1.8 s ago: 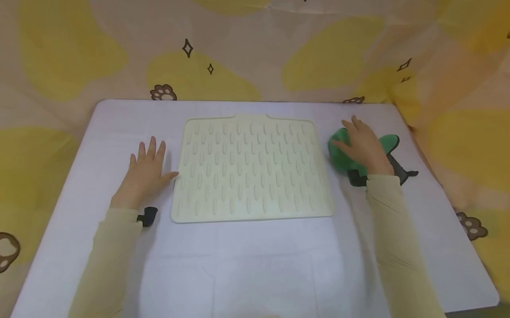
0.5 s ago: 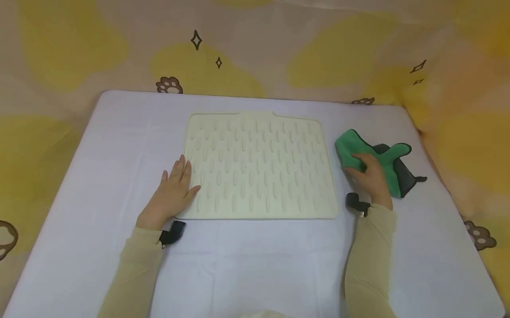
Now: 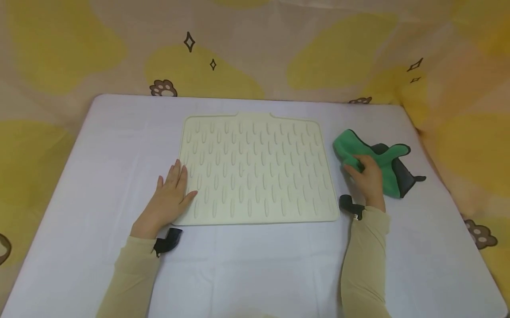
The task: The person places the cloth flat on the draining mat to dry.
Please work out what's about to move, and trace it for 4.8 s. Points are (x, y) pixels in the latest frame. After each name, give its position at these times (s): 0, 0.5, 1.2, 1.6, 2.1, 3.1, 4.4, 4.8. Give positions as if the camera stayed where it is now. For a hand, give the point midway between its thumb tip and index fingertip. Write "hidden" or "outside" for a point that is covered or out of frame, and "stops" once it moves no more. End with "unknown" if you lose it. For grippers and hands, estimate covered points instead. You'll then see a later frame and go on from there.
green cloth with dark trim: (378, 162) (373, 160) (364, 158) (358, 156) (348, 151) (328, 147) (305, 148) (296, 151)
right hand: (347, 162) (351, 156) (356, 149) (352, 146) (348, 145) (335, 144) (311, 146) (302, 148)

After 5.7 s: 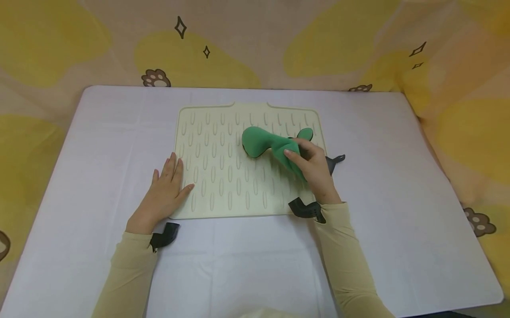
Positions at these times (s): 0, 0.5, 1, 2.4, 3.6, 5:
green cloth with dark trim: (283, 149) (276, 155) (267, 159) (248, 148) (233, 170) (238, 171)
right hand: (281, 147) (268, 154) (258, 160) (248, 139) (238, 174) (259, 150)

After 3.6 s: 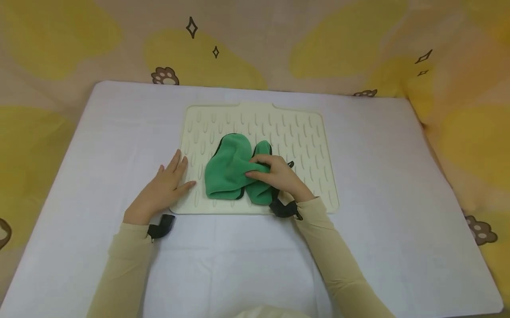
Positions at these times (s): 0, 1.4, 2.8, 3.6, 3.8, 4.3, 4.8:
green cloth with dark trim: (239, 169) (243, 170) (242, 163) (245, 156) stops
left hand: (186, 169) (221, 149) (199, 131) (193, 127) (194, 129) stops
right hand: (244, 173) (264, 150) (286, 138) (300, 131) (298, 137) (296, 153) (302, 141)

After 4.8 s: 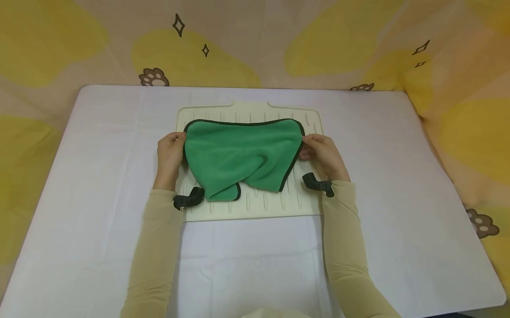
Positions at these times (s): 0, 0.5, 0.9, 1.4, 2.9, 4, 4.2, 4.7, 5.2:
green cloth with dark trim: (241, 155) (248, 155) (247, 152) (245, 144) stops
left hand: (182, 134) (192, 139) (189, 132) (190, 125) (202, 187) (193, 172) (188, 171) (197, 178) (196, 181)
right hand: (299, 140) (301, 135) (301, 129) (295, 122) (281, 180) (282, 177) (284, 175) (285, 167) (285, 171)

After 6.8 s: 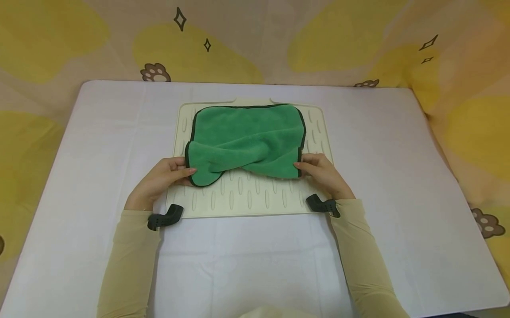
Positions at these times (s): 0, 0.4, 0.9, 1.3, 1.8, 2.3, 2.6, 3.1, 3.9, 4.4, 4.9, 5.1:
green cloth with dark trim: (245, 143) (245, 143) (245, 143) (247, 145) (249, 150) (249, 155) stops
left hand: (194, 170) (194, 170) (194, 169) (194, 173) (192, 182) (190, 191) (188, 197) (188, 191) (192, 138) (193, 123) (189, 117) (189, 118)
right hand: (291, 167) (285, 171) (288, 169) (292, 181) (301, 183) (313, 197) (311, 199) (312, 193) (300, 137) (296, 122) stops

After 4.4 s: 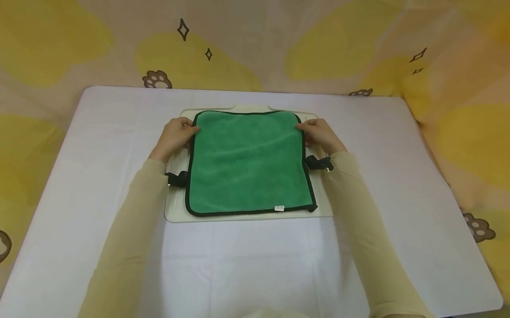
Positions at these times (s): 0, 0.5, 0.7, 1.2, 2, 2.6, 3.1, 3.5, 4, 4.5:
left hand: (194, 128) (190, 123) (190, 123) (190, 157) (182, 196) (183, 196) (181, 197) (182, 199) (182, 202) (180, 203)
right hand: (294, 128) (295, 126) (295, 125) (299, 152) (312, 202) (313, 201) (313, 204) stops

